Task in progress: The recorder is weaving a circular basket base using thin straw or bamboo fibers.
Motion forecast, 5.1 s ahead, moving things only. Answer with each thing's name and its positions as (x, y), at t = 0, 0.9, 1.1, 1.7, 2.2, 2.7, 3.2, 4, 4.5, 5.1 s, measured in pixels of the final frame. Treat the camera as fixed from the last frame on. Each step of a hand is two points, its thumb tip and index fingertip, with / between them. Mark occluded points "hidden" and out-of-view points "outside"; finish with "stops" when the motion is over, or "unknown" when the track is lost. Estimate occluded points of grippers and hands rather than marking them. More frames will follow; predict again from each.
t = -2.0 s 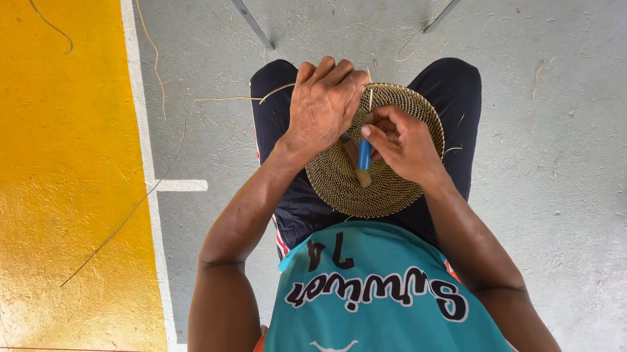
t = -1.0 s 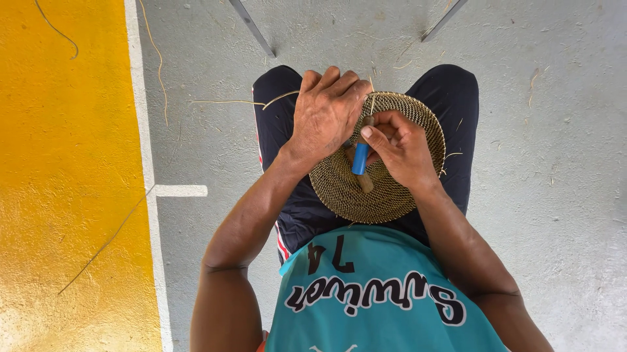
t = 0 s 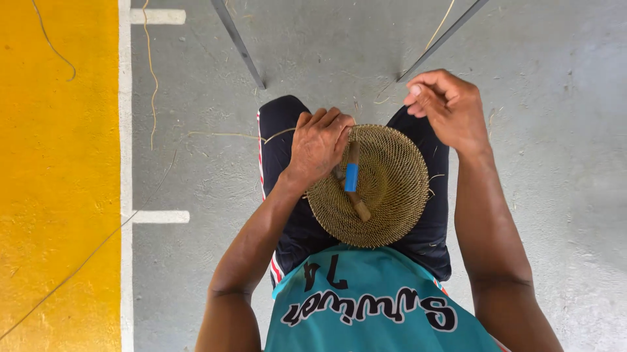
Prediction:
round woven basket: (368, 186) (372, 181) (364, 187) (355, 183) stops
small wooden-handled knife: (356, 200) (356, 200) (356, 200) (356, 200) (359, 172) (393, 126) (388, 110) (393, 133) stops
long thin weaving fiber: (440, 25) (326, 55) (345, 56) (327, 94) (348, 145) (383, 219) (415, 243) (439, 280) (443, 286) (444, 294)
left hand: (347, 129)/(348, 125) (350, 127)/(341, 124) (348, 106)/(342, 97) (195, 85)/(212, 90) (301, 83)/(299, 78) (329, 104)/(337, 100) (342, 118)/(348, 124) (354, 142)/(357, 160) (351, 147)/(355, 165) (350, 148)/(357, 164)
right hand: (414, 88)/(410, 85) (369, 116)/(371, 112) (359, 130)/(361, 124) (429, 86)/(428, 91) (360, 186)/(354, 166) (391, 146)/(390, 130) (393, 104)/(370, 95) (386, 133)/(392, 117) (392, 133)/(399, 117) (386, 134)/(391, 117)

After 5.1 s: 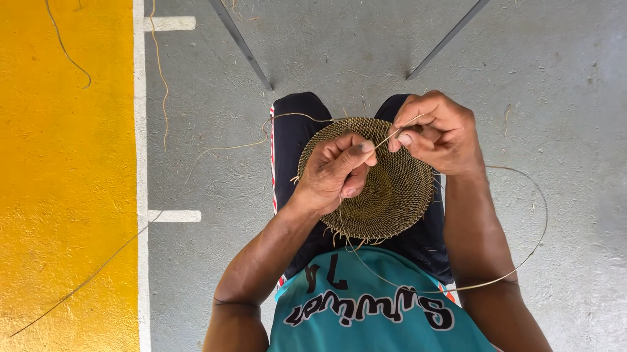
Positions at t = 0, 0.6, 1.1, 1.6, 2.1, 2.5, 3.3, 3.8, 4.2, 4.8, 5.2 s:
small wooden-handled knife: (411, 129) (406, 135) (412, 132) (401, 131) (409, 129) (420, 127) (424, 113) (399, 127) (429, 12) hidden hidden
long thin weaving fiber: (456, 289) (452, 279) (455, 284) (452, 268) (450, 268) (449, 273) (441, 262) (443, 269) (450, 258) (477, 223) (485, 216)
left hand: (363, 146)/(369, 162) (362, 145)/(370, 161) (362, 152)/(368, 169) (360, 138)/(370, 151) (371, 154)/(370, 159) (363, 160)/(365, 166) (358, 147)/(352, 152) (355, 153)/(356, 163) (328, 141)/(335, 147) (338, 139)/(347, 143) (357, 119)/(353, 123)
right hand: (398, 133)/(403, 117) (395, 139)/(397, 121) (401, 139)/(406, 123) (388, 140)/(385, 121) (402, 131)/(405, 118) (418, 127)/(419, 116) (420, 111)/(427, 93) (388, 138)/(391, 118) (422, 15)/(424, 13) unknown

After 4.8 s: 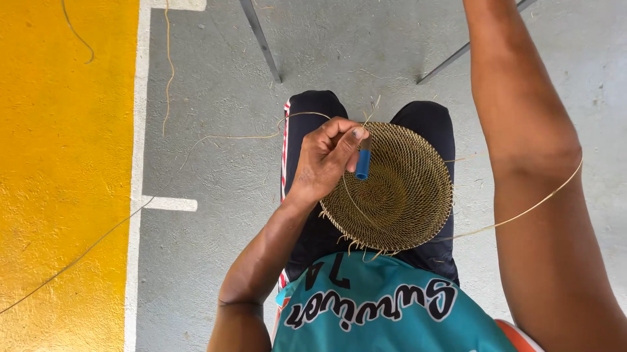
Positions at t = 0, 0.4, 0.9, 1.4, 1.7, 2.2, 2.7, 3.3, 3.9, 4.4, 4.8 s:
round woven basket: (386, 187) (386, 187) (384, 158) (387, 150) (383, 145) (394, 151) (394, 148) (384, 162) (383, 170) (381, 165) (377, 170)
blue-handled awl: (363, 158) (363, 158) (363, 158) (363, 158) (387, 168) (382, 178) stops
long thin weaving fiber: (495, 226) (500, 220) (446, 136) (402, 68) (380, 75) (430, 64) (423, 60) (389, 117) (388, 110) (474, 166) (442, 164)
left hand: (359, 133)/(366, 137) (377, 113)/(371, 117) (363, 102)/(357, 101) (374, 92)/(371, 86) (371, 85)/(366, 82) (390, 105)/(386, 94) (389, 101)/(388, 92) (377, 120)/(366, 108) (369, 118)/(368, 113) (363, 117)/(373, 109) (363, 123)/(364, 117)

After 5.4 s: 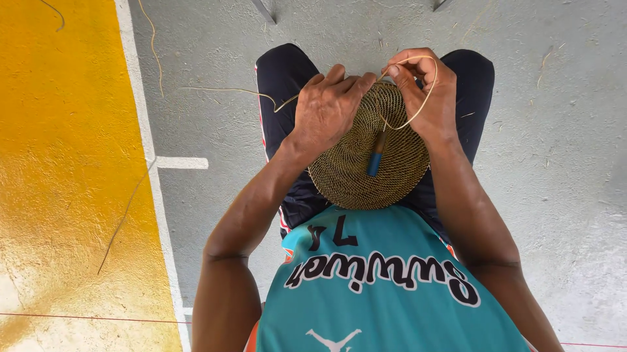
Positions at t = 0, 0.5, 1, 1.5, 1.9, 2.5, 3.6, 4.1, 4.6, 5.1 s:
long thin weaving fiber: (433, 85) (441, 68) (429, 73) (404, 63) (420, 46) (424, 60) (406, 32) (418, 42) (404, 46) (267, 122)
left hand: (361, 90)/(368, 74) (361, 91)/(370, 75) (362, 91)/(368, 75) (370, 91)/(370, 83) (369, 88)/(365, 84) (376, 92)/(373, 85) (374, 87)/(372, 80) stops
right hand: (390, 68)/(393, 61) (386, 71)/(385, 73) (387, 74)/(386, 76) (381, 119)/(378, 115) (371, 128)/(375, 113) (388, 128)/(380, 124) (381, 104)/(383, 102) (370, 124)/(372, 117) (376, 126)/(375, 125) (369, 120)/(370, 109)

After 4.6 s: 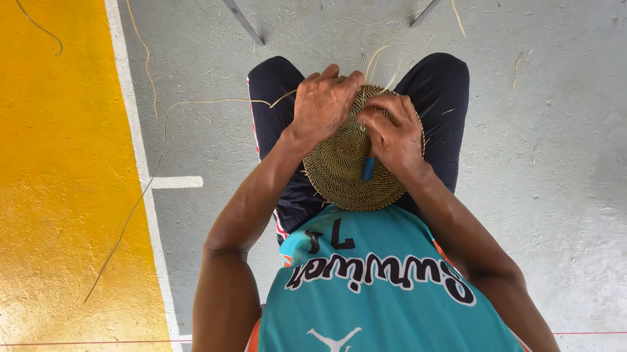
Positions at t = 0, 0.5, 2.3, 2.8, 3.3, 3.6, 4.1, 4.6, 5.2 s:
long thin weaving fiber: (383, 49) (259, 126) (482, 126) (425, 86) (424, 84) (425, 85) (410, 70) (403, 40) (356, 43)
left hand: (357, 87)/(351, 84) (359, 85)/(353, 83) (344, 93)/(356, 83) (346, 87)/(351, 77) (346, 90)/(353, 72) (347, 91)/(354, 74) (349, 90)/(350, 77) (354, 92)/(354, 85) (353, 94)/(362, 78)
right hand: (364, 125)/(362, 123) (357, 120)/(356, 109) (576, 40)/(550, 35) (372, 62)/(379, 56) (368, 65)/(373, 61) (367, 72)/(368, 71) (371, 84)/(371, 78) (371, 73)/(373, 74) (360, 97)/(360, 90)

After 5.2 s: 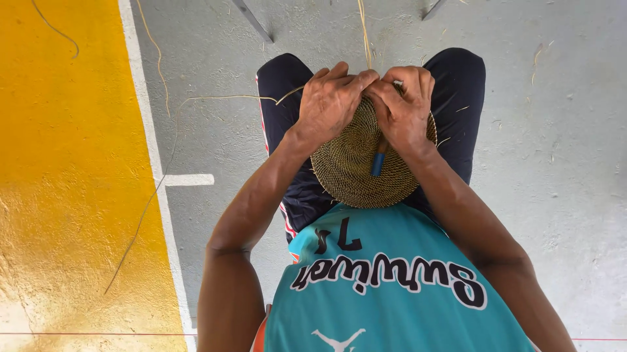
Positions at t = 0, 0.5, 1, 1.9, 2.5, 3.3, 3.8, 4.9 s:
round woven basket: (372, 146) (372, 144) (366, 138) (360, 143) (363, 142) (362, 146) (370, 144) (373, 148)
long thin weaving fiber: (364, 34) (364, 84) (411, 166) (424, 77) (435, 63) (404, 56) (400, 20) (356, 46)
left hand: (362, 88)/(371, 71) (357, 85)/(367, 72) (350, 75)/(361, 59) (350, 86)/(355, 66) (354, 85)/(359, 68) (353, 85)/(355, 75) (361, 90)/(370, 76) (362, 88)/(366, 75)
right hand: (369, 91)/(369, 84) (391, 139)/(385, 141) (551, 154)/(520, 131) (367, 67)/(371, 61) (365, 75)/(368, 76) (376, 95)/(376, 84) (375, 68)/(378, 65) (356, 118)/(360, 103)

